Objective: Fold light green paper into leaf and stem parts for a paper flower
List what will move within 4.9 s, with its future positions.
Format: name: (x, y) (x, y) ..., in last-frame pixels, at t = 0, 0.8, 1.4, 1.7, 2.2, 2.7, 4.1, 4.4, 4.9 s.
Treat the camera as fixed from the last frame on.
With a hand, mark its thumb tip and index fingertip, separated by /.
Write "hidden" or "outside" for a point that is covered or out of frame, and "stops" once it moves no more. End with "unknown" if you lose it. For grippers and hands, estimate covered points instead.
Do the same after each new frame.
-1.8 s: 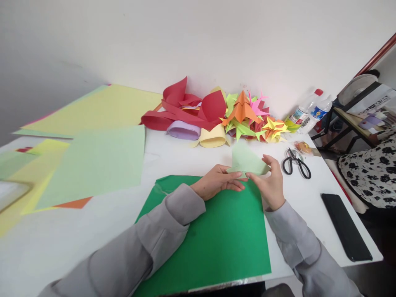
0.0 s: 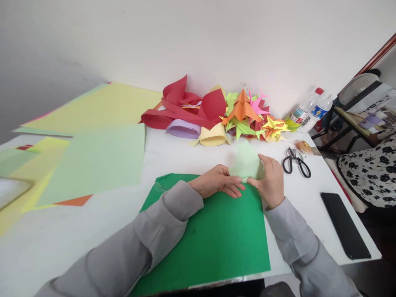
folded light green paper: (246, 163) (244, 153) (244, 156) (243, 154) (243, 156) (242, 158) (244, 157) (240, 159) (240, 158)
left hand: (245, 180)/(244, 187) (244, 168)/(246, 176) (247, 175)/(248, 179) (246, 173)/(247, 179) (248, 176)/(246, 178) (249, 177)/(246, 181) (249, 179)/(242, 189) (250, 178)/(247, 184) (249, 178)/(244, 183)
right hand: (249, 173)/(256, 155) (256, 164)/(252, 172) (253, 165)/(249, 177) (252, 165)/(249, 176) (243, 174)/(246, 175) (244, 172)/(248, 179) (249, 168)/(254, 178) (248, 169)/(250, 181) (248, 169)/(248, 183)

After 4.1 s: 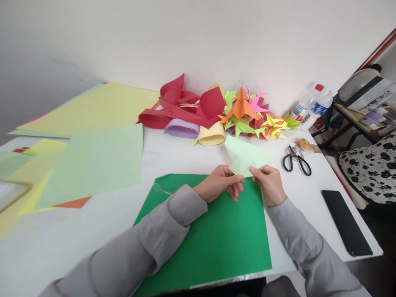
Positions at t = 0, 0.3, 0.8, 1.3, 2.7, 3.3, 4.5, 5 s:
right hand: (249, 167)/(255, 177) (248, 168)/(251, 180) (248, 168)/(248, 182) (247, 169)/(247, 183) (249, 170)/(250, 177) (246, 172)/(253, 181) (243, 172)/(252, 190) (247, 171)/(255, 190)

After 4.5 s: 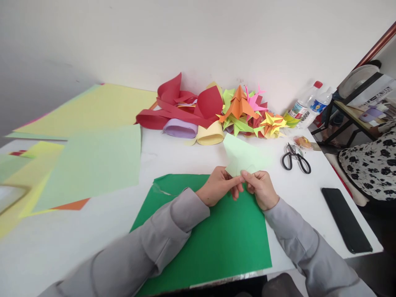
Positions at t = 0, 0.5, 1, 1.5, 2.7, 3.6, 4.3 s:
left hand: (251, 181)/(242, 189) (249, 178)/(242, 189) (248, 179)/(240, 191) (248, 179)/(241, 191) (247, 178)/(241, 186) (245, 171)/(240, 182) (242, 167)/(234, 177)
right hand: (242, 171)/(251, 189) (245, 170)/(254, 189) (243, 170)/(250, 193) (242, 171)/(249, 192) (244, 169)/(251, 193) (251, 164)/(249, 189) (245, 168)/(243, 183)

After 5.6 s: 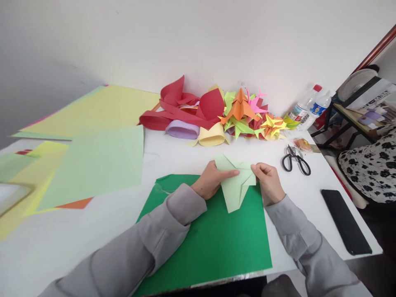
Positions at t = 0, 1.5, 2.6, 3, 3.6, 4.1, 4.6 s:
folded light green paper: (236, 181) (235, 183) (232, 188) stops
left hand: (242, 173)/(241, 163) (243, 171)/(239, 170) (244, 171)/(237, 174) (240, 166)/(233, 172) (236, 159)/(230, 169) (244, 177)/(237, 175) (241, 166)/(235, 173)
right hand: (252, 165)/(256, 178) (246, 169)/(253, 179) (242, 175)/(246, 182) stops

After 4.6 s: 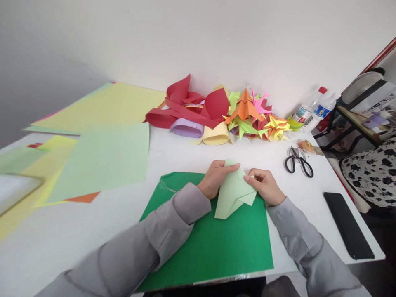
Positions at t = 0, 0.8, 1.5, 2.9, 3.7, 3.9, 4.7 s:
folded light green paper: (234, 189) (244, 171) (242, 162) (243, 163) (237, 161) (237, 161) (234, 159)
left hand: (245, 165)/(238, 173) (250, 178)/(248, 172) (249, 176)/(242, 165) (250, 176)/(243, 164) (249, 173)/(239, 161) stops
right hand: (244, 177)/(250, 184) (257, 163)/(260, 173) (248, 171)/(252, 180) (246, 174)/(250, 181) (252, 165)/(253, 182) (250, 167)/(254, 182) (247, 170)/(251, 182)

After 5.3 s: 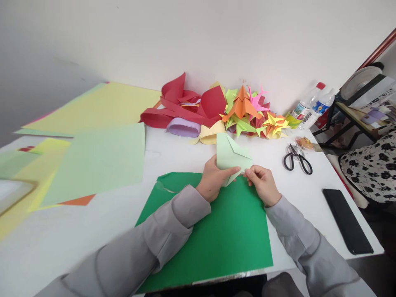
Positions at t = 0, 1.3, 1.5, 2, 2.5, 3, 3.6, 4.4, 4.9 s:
folded light green paper: (231, 157) (230, 156) (231, 157) (234, 160) (234, 168) (248, 165) (240, 196) stops
left hand: (244, 167)/(233, 158) (244, 167)/(233, 158) (243, 168)/(234, 158) (246, 171)/(237, 160) (246, 174)/(241, 165) (236, 171)/(244, 164) (249, 184)/(239, 185) (248, 178)/(243, 181) (246, 176)/(241, 180)
right hand: (245, 169)/(245, 178) (245, 171)/(245, 178) (246, 169)/(246, 179) (250, 165)/(253, 181) (251, 164)/(255, 177) (262, 158)/(260, 166) (243, 175)/(251, 184) (245, 172)/(257, 185) (246, 172)/(255, 185)

